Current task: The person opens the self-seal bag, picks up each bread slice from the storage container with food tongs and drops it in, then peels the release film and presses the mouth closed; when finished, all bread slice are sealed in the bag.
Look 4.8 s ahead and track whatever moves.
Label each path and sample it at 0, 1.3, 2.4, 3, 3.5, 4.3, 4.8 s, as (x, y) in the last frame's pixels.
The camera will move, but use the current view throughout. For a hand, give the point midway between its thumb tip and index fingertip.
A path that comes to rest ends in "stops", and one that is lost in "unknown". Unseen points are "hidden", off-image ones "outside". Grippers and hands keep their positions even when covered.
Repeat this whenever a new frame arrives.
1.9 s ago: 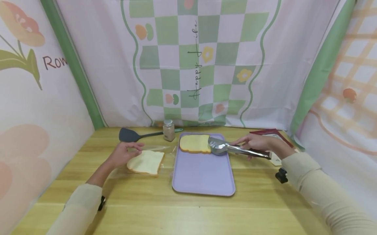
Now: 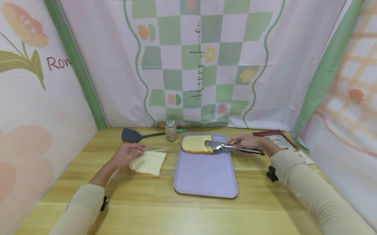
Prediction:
metal food tongs: (232, 148) (237, 151) (228, 166) (217, 167) (211, 168) (201, 168) (195, 169)
yellow bread slice: (197, 144) (200, 145) (187, 158) (177, 159) (172, 161) (162, 161) (157, 161)
right hand: (237, 147) (241, 151) (233, 165) (222, 166) (216, 167) (206, 168) (200, 168)

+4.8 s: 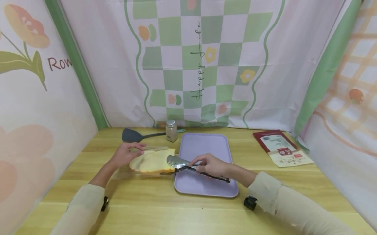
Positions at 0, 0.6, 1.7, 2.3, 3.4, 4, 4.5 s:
metal food tongs: (196, 168) (190, 169) (183, 168) (182, 168) (188, 165) (202, 165) (213, 162)
yellow bread slice: (157, 161) (152, 160) stops
right hand: (201, 168) (194, 168) (187, 168) (186, 167) (194, 161) (209, 162) (221, 160)

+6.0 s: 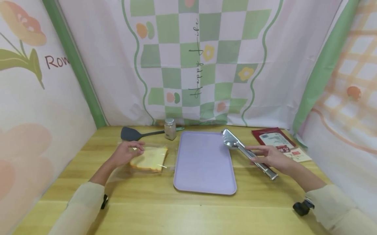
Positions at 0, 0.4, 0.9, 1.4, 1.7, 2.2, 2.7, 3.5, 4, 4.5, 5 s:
metal food tongs: (249, 154) (255, 155) (256, 155) (257, 156) (256, 155) (255, 157) stops
left hand: (151, 152) (152, 152) (151, 152) (151, 152) (152, 152) (151, 152) (152, 153) (152, 155) (153, 155) (159, 161) (169, 176)
right hand: (256, 154) (263, 156) (264, 156) (263, 157) (262, 158) (259, 160) (258, 162) (255, 148) (225, 150) (198, 149) (186, 150)

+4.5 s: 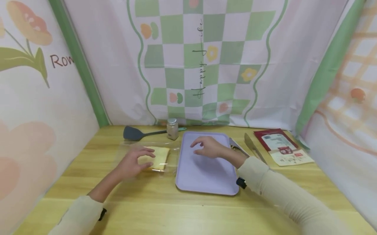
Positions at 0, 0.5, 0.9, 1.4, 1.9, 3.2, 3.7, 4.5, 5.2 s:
clear self-seal bag: (147, 159) (144, 161) (144, 161) (144, 161) (143, 161) stops
left hand: (162, 161) (171, 176) (174, 179) (171, 176) (169, 178) (169, 181) (169, 152) (175, 140) (175, 145)
right hand: (200, 150) (188, 150) (184, 150) (183, 151) (181, 148) stops

